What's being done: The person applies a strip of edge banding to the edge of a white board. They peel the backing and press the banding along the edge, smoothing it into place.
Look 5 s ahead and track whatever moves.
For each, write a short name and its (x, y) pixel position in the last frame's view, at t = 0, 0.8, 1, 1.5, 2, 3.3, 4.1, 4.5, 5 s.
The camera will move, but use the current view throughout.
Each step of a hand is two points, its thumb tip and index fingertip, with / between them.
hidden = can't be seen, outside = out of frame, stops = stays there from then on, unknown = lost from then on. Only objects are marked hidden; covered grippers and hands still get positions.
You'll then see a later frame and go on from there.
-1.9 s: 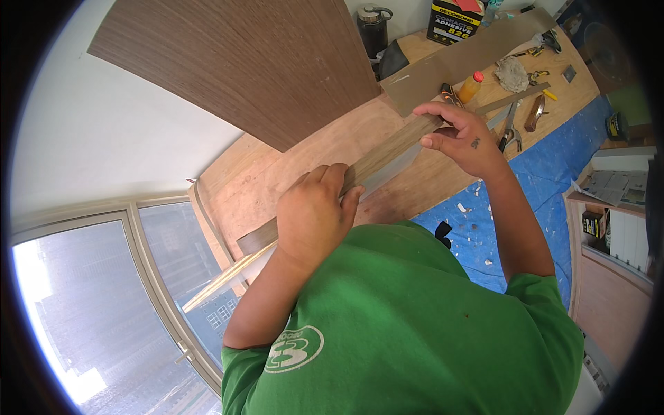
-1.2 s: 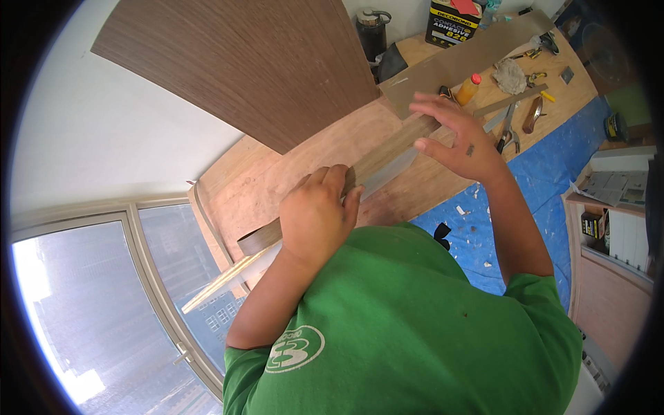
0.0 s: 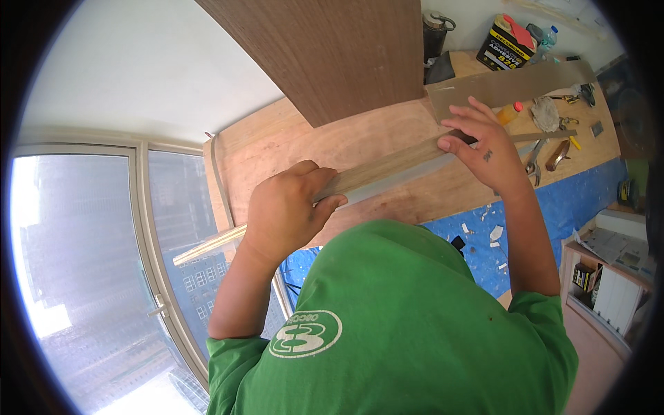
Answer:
wood-grain edge banding strip: (373, 172) (369, 171) (368, 171) (359, 171) (320, 179) (315, 193) (311, 204) (266, 219) (235, 228)
white board: (382, 187) (377, 186) (377, 186) (367, 188) (332, 200) (329, 207) (327, 215) (288, 228) (299, 227)
left hand: (341, 201)/(332, 178) (342, 198)/(330, 176) (342, 198)/(332, 179) (333, 199)/(325, 178) (261, 213)/(245, 186) (278, 223)/(269, 206) (284, 231)/(274, 213) (211, 244)/(230, 248) (173, 253)/(176, 238)
right hand: (442, 145)/(447, 125) (443, 144)/(449, 122) (442, 143)/(450, 121) (392, 168)/(398, 146) (394, 164)/(399, 142) (399, 168)/(408, 145) (359, 194)/(371, 170) (363, 189)/(376, 165) (367, 184)/(385, 165)

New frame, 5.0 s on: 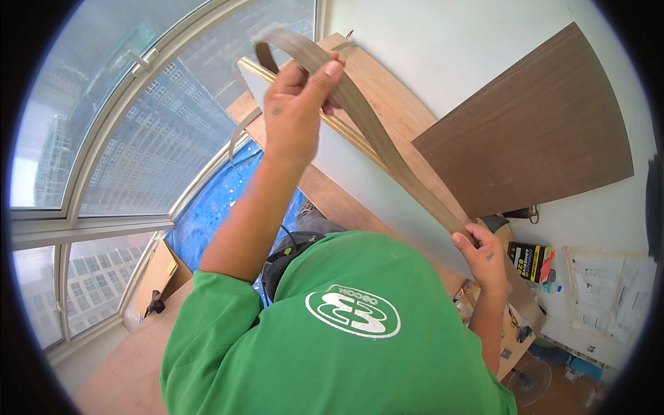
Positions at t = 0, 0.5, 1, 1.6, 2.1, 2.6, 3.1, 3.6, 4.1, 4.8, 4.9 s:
wood-grain edge banding strip: (376, 135) (350, 123) (347, 121) (346, 121) (348, 127) (342, 121) (318, 101) (298, 78) stops
white board: (363, 187) (350, 168) (354, 171) (354, 171) (355, 172) (347, 171) (328, 157) (323, 137) stops
left hand: (333, 62)/(336, 58) (300, 72)/(295, 73) (301, 80)/(293, 84) (303, 85)/(296, 84) (302, 85)/(295, 85) (302, 86)/(295, 87) (273, 53)/(272, 57) (248, 40)/(256, 48) (244, 39)/(256, 50) (248, 45)/(260, 52) (247, 45)/(259, 54)
right hand: (453, 236)/(464, 238) (454, 235)/(464, 238) (458, 236)/(463, 239) (458, 236)/(462, 238) (460, 238)/(466, 242) (384, 163)/(406, 179) (378, 159)/(412, 172) (394, 170)/(409, 177) (396, 167)/(428, 180) (400, 172)/(425, 183) (395, 169)/(420, 178)

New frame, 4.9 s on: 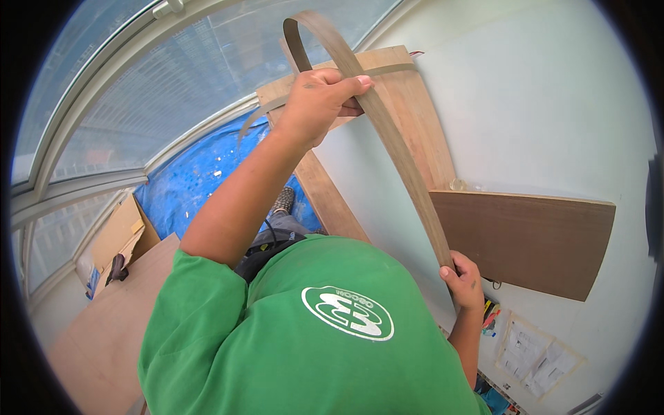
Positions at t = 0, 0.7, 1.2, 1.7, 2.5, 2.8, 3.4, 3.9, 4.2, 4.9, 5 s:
wood-grain edge banding strip: (395, 145) (385, 126) (377, 115) (380, 125) (381, 128) (380, 134) (381, 141) (370, 104) (399, 180) (419, 242) (422, 252)
white board: (379, 192) (381, 200) (384, 210) (385, 198) (387, 205) (384, 196) (369, 193) (375, 211) (386, 213) (411, 251) (413, 259)
left hand: (368, 77)/(367, 87) (371, 89)/(364, 98) (388, 120)/(383, 120) (369, 106)/(369, 121) (370, 139)/(379, 115) (368, 136)/(378, 117) (356, 155)/(365, 122) (468, 133)/(466, 109) (456, 137)/(447, 111) (429, 137)/(428, 114) (423, 137)/(424, 116)
right hand: (441, 268)/(449, 270) (389, 136)/(395, 167) (388, 138)/(390, 170) (389, 134)/(389, 166) (387, 136)/(394, 161) (390, 144)/(398, 165) (374, 163)/(397, 175) (403, 160)/(402, 167) (416, 181)/(411, 197) (474, 288)/(457, 293) (467, 284)/(456, 290)

